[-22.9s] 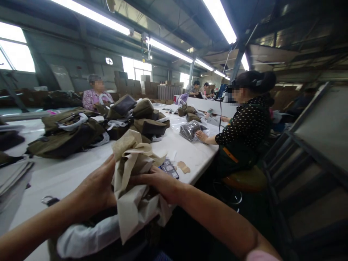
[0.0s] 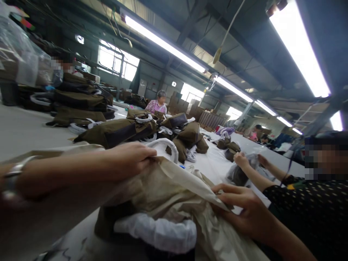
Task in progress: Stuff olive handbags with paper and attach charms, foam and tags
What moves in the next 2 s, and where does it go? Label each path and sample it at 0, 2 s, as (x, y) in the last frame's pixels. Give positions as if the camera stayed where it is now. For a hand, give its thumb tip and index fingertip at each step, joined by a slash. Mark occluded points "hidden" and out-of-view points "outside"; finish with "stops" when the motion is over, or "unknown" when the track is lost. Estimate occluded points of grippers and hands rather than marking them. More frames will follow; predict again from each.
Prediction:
beige stuffing paper: (169, 196) (156, 161)
left hand: (152, 163)/(152, 166) (146, 146)/(153, 141)
right hand: (214, 205)/(213, 212) (159, 181)/(158, 160)

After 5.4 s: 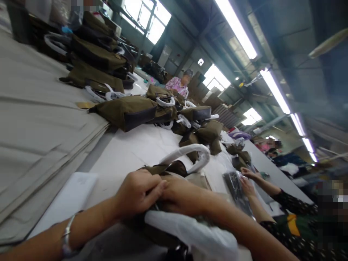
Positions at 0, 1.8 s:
olive handbag with wrapped handles: (169, 207) outside
beige stuffing paper: (199, 181) (163, 155)
left hand: (163, 183)/(157, 195) (268, 219)/(233, 191)
right hand: (157, 208)/(150, 203) (268, 229)/(245, 198)

